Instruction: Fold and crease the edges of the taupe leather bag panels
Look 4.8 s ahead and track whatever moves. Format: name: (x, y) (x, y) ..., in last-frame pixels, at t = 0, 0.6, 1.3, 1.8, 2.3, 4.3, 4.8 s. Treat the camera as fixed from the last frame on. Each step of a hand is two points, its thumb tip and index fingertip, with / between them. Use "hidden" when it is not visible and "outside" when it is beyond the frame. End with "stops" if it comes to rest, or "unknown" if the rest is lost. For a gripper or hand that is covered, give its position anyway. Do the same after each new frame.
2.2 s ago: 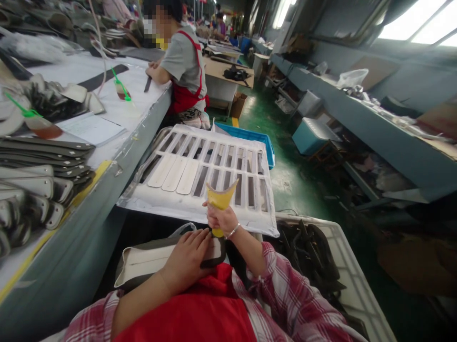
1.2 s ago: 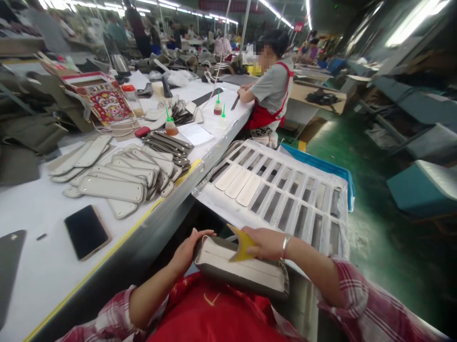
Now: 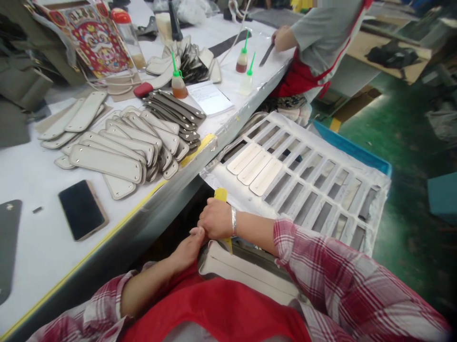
yellow plastic scraper tool: (221, 197) (233, 205) (270, 262) outside (234, 341) (199, 292) (208, 292)
taupe leather bag: (250, 273) (253, 277) (249, 277) (243, 305) (256, 310) (258, 282) (255, 278)
left hand: (204, 229)/(210, 243) (211, 235)/(217, 244) (200, 218)/(218, 222) (198, 256)/(215, 244) (197, 247)/(220, 251) (215, 242)/(220, 242) (232, 256)/(237, 239)
right hand: (198, 233)/(206, 230) (199, 233)/(211, 234) (256, 242)/(254, 235) outside/(283, 341) outside/(239, 338) (206, 280)/(195, 281) (205, 292)/(199, 282)

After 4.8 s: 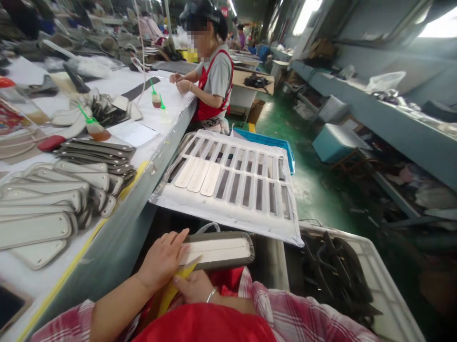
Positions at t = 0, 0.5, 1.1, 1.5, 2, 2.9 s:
yellow plastic scraper tool: (174, 285) (210, 274) (251, 262) (269, 225) (213, 202) (176, 215)
taupe leather bag: (211, 251) (213, 251) (204, 258) stops
left hand: (186, 244)/(189, 230) (187, 237)/(183, 222) (158, 260)/(166, 242) (164, 253)/(172, 240) (166, 245)/(179, 237) (165, 245)/(175, 242)

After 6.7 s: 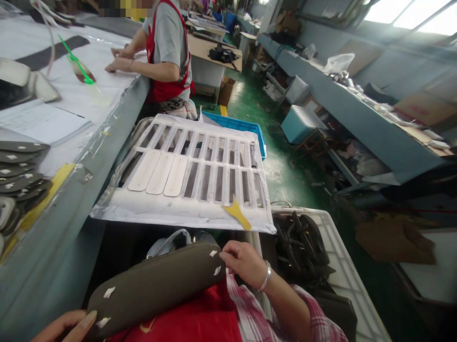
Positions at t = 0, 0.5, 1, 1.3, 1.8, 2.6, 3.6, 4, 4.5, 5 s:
taupe leather panel with metal studs: (159, 285) (166, 279) (157, 280) (154, 283) (166, 281) (163, 284) (157, 280) (159, 282) (144, 290) (141, 288)
right hand: (222, 254)/(223, 260) (216, 251)/(221, 261) (204, 253)/(216, 261) (203, 253)/(217, 261) (217, 252)/(221, 258) (224, 256)/(227, 260) (219, 254)/(226, 254) (211, 251)/(220, 247) outside/(100, 279) outside/(99, 280)

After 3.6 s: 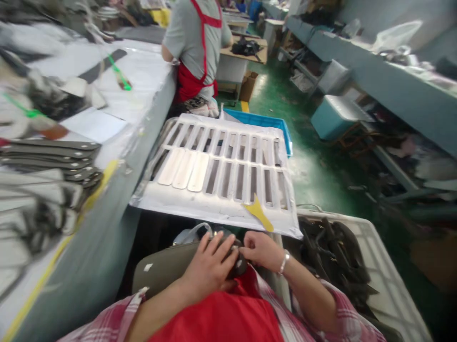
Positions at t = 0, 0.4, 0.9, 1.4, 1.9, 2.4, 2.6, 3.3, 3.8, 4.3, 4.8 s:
taupe leather panel with metal studs: (186, 266) (188, 268) (176, 272) (174, 270) (179, 266) (190, 267) (191, 265) (192, 270) (186, 274) (187, 269) (188, 269)
left hand: (240, 286)/(242, 253) (124, 278)/(119, 288) (126, 279)/(119, 295) (128, 279)/(118, 293) (132, 276)/(119, 286) (195, 289)/(193, 244) (209, 281)/(208, 243) (211, 286)/(210, 249) (235, 281)/(233, 244) (231, 276)/(234, 243) (242, 271)/(239, 239)
right hand: (243, 251)/(250, 252) (235, 247)/(244, 244) (138, 311)/(142, 256) (137, 310)/(141, 258) (137, 304)/(141, 256) (230, 291)/(228, 235) (229, 284)/(223, 239) (233, 291)/(226, 242) (248, 254)/(253, 265) (245, 257)/(253, 269) (245, 256)/(254, 263)

